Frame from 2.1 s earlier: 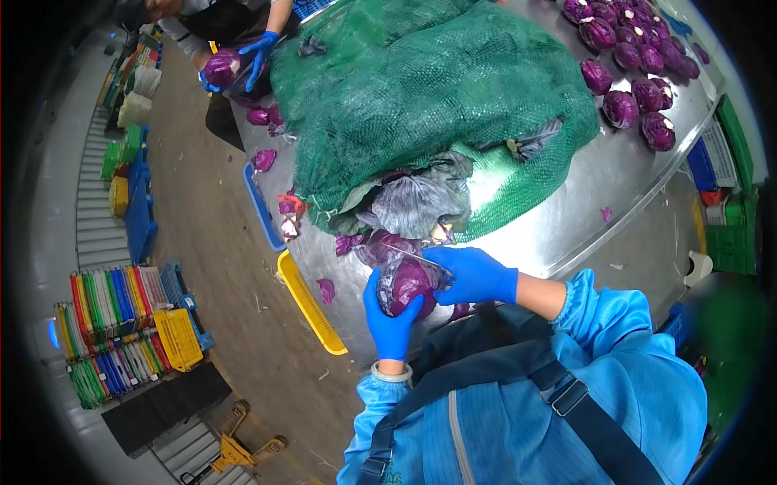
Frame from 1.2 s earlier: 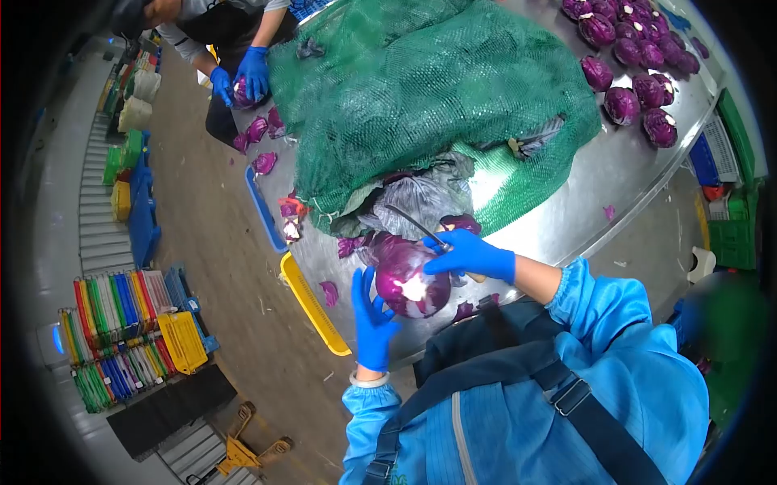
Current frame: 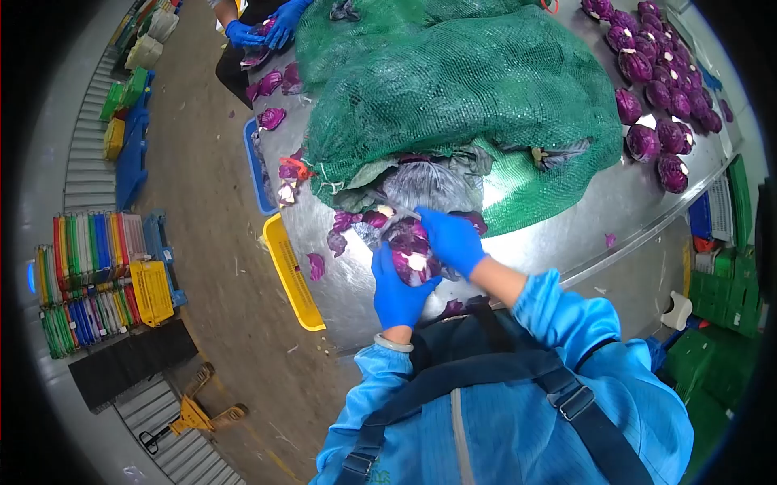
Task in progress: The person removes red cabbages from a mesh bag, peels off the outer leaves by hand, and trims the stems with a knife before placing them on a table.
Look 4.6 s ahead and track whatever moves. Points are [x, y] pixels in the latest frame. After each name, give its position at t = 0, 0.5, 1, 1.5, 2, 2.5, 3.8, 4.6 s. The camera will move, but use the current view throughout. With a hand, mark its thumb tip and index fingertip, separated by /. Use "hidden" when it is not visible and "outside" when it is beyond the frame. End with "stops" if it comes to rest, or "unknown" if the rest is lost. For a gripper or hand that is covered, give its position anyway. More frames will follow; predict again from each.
large red cabbage: [412, 257] [415, 275] [413, 282] [404, 284] [402, 294] [403, 297] [399, 281] [425, 258]
knife: [410, 213] [417, 228] [425, 220] [401, 274] [424, 241] [430, 225] [419, 259] [425, 251]
left hand: [437, 278]/[385, 244] [430, 306]/[387, 253] [423, 311]/[388, 261] [412, 280]/[383, 264] [396, 295]/[380, 268] [392, 300]/[375, 277] [372, 286]/[392, 275] [449, 271]/[400, 245]
right hand: [424, 230]/[418, 208] [423, 269]/[415, 234] [434, 262]/[435, 230] [417, 283]/[424, 265] [444, 260]/[442, 242] [441, 248]/[442, 228] [428, 287]/[426, 248] [452, 267]/[440, 244]

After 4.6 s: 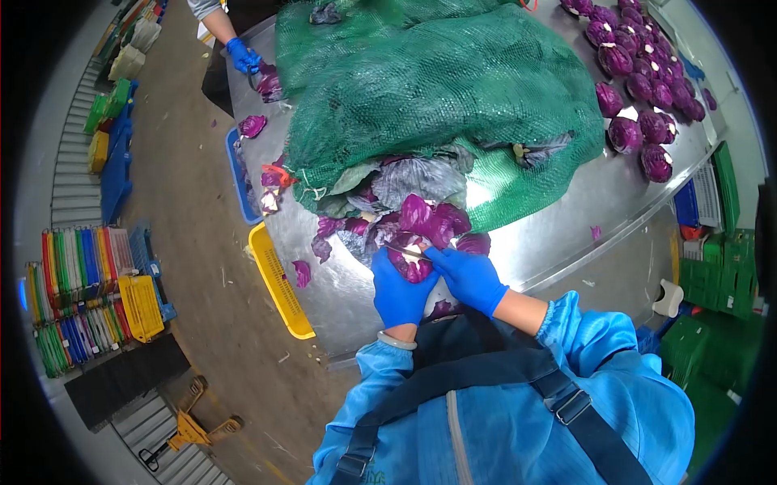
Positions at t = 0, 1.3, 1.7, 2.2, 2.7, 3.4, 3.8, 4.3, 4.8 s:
large red cabbage: [410, 259] [399, 264] [397, 260] [404, 270] [400, 272] [384, 263] [400, 262] [400, 278] [392, 264]
knife: [410, 252] [405, 261] [393, 251] [410, 218] [399, 236] [383, 251] [390, 216] [380, 244] [382, 246]
left hand: [436, 271]/[385, 247] [422, 280]/[370, 253] [423, 272]/[373, 249] [422, 290]/[374, 257] [383, 289]/[348, 263] [408, 266]/[366, 249] [426, 277]/[375, 251] [411, 305]/[369, 261] [413, 267]/[364, 255]
right hand: [438, 267]/[425, 245] [433, 269]/[418, 254] [426, 261]/[405, 241] [415, 234]/[421, 213] [395, 263]/[403, 231] [425, 256]/[395, 242] [404, 230]/[396, 209] [398, 257]/[391, 236] [406, 255]/[397, 240]

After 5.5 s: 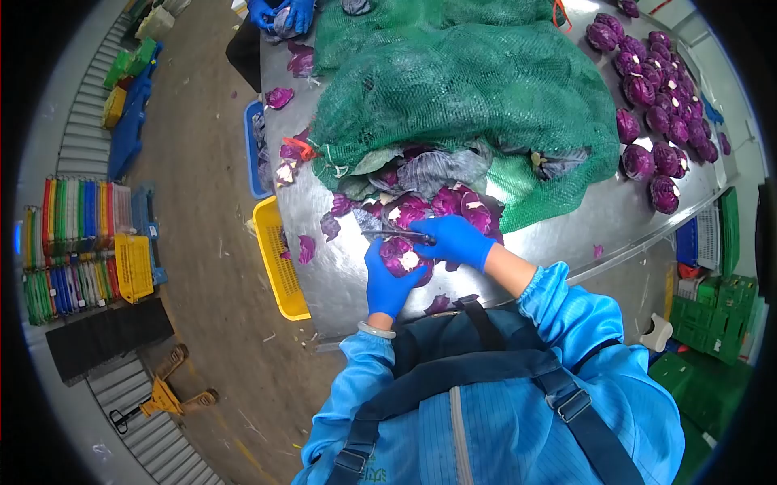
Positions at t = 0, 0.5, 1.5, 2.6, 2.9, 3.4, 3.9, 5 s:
large red cabbage: [404, 258] [409, 266] [415, 254] [413, 269] [415, 269] [419, 293] [417, 297] [401, 258]
knife: [401, 234] [409, 224] [420, 253] [442, 223] [421, 240] [428, 267] [424, 261] [431, 214]
left hand: [423, 268]/[380, 240] [424, 289]/[386, 247] [435, 271]/[391, 237] [409, 280]/[380, 258] [401, 273]/[382, 248] [367, 245]/[358, 236] [419, 296]/[397, 276] [413, 292]/[353, 226]
right hand: [418, 252]/[410, 226] [428, 239]/[422, 217] [447, 267]/[435, 244] [438, 236]/[445, 211] [420, 275]/[430, 240] [437, 310]/[432, 265] [427, 283]/[428, 256] [435, 247]/[440, 208]

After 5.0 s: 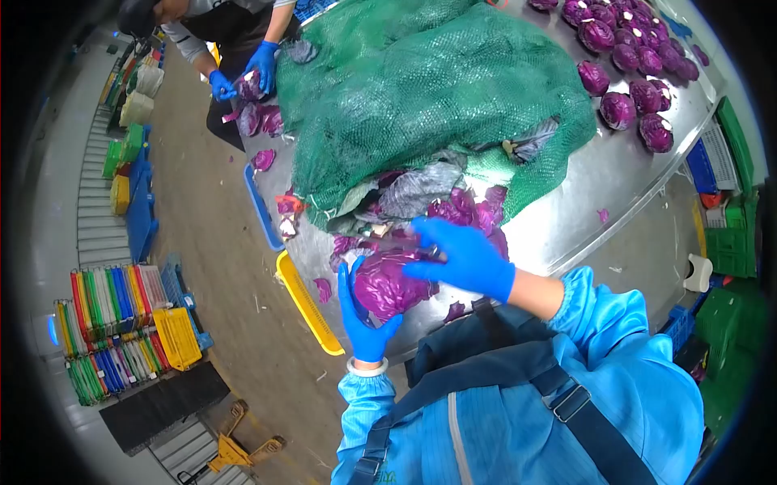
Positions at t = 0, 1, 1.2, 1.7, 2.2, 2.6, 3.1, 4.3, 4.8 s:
large red cabbage: [388, 284] [440, 326] [411, 308] [399, 285] [382, 279] [369, 272] [433, 256] [642, 146] [642, 146]
knife: [401, 239] [436, 276] [454, 251] [429, 255] [430, 184] [415, 245] [460, 211] [436, 107] [398, 85]
green mesh bag: [437, 103] [437, 103] [437, 103] [437, 103] [437, 103] [437, 103] [437, 103] [436, 115] [446, 90]
pile of cabbage leaves: [431, 224] [431, 224] [431, 224] [431, 224] [431, 224] [431, 224] [431, 224] [308, 295] [330, 319]
left hand: [406, 312]/[340, 266] [434, 352]/[414, 279] [396, 327]/[377, 276] [367, 292]/[380, 270] [382, 288]/[380, 261] [349, 279]/[368, 254] [435, 276]/[444, 266] [311, 262]/[310, 248] [324, 127]/[323, 121]
right hand: [410, 268]/[411, 230] [451, 289]/[451, 272] [470, 265]/[474, 250] [442, 268]/[438, 256] [429, 230]/[435, 214] [419, 275]/[414, 227] [467, 259]/[447, 226] [450, 128]/[450, 119] [410, 109]/[402, 95]

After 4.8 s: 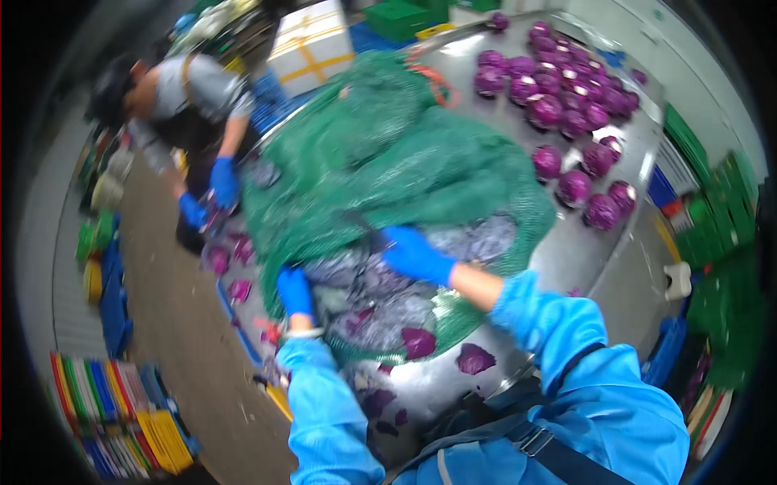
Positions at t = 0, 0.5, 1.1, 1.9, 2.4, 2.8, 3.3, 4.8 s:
knife: [367, 228] [399, 339] [420, 381] [425, 383] [441, 385] [390, 406] [395, 392] [387, 403]
small red cabbage: [379, 279] [388, 358] [406, 398] [402, 394] [402, 403] [378, 417] [405, 419] [394, 407]
green mesh bag: [407, 200] [402, 241] stops
pile of cabbage leaves: [334, 441] [355, 454] stops
left hand: [299, 268]/[296, 259] [374, 370]/[351, 337] [427, 409]/[378, 396] [421, 402]/[374, 389] [423, 409]/[376, 399] [397, 423]/[357, 415] [426, 429]/[383, 417] [412, 407]/[370, 407]
right hand: [382, 253]/[372, 237] [420, 359]/[401, 329] [437, 400]/[424, 379] [442, 390]/[433, 383] [456, 390]/[452, 385] [412, 416]/[399, 403] [407, 393]/[406, 383] [402, 408]/[389, 397]

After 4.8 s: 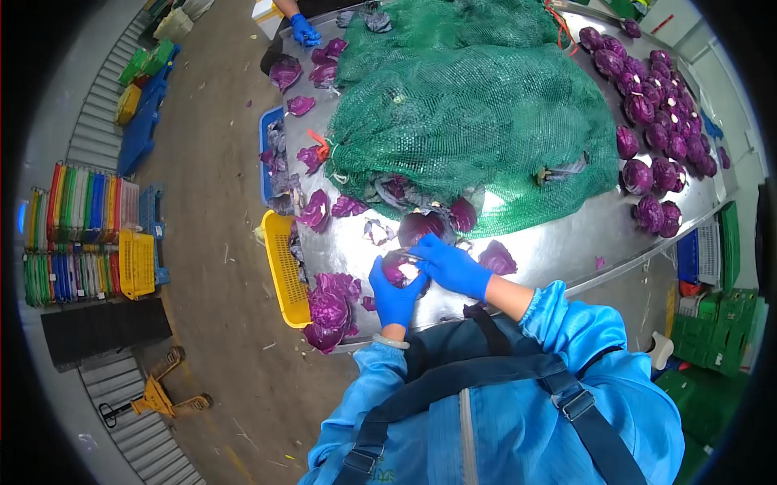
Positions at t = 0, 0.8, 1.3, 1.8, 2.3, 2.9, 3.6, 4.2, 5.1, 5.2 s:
knife: [404, 255] [425, 230] [413, 244] [397, 235] [401, 220] [418, 220] [420, 257] [425, 231] [427, 248] [428, 249]
small red cabbage: [402, 269] [414, 281] [405, 266] [400, 247] [400, 239] [401, 273] [420, 264] [419, 275] [424, 280] [422, 282]
left hand: [421, 275]/[379, 258] [426, 302]/[388, 260] [423, 281]/[376, 255] [426, 258]/[381, 233] [423, 249]/[384, 225] [405, 285]/[373, 276] [442, 277]/[395, 250] [436, 293]/[392, 259] [409, 278]/[400, 262] [399, 274]/[391, 264]
right hand: [417, 266]/[409, 249] [421, 262]/[421, 232] [430, 270]/[430, 254] [428, 248]/[415, 232] [422, 226]/[414, 212] [414, 254]/[423, 218] [447, 276]/[435, 254] [431, 242]/[438, 230] [444, 276]/[437, 253] [442, 275]/[437, 251]

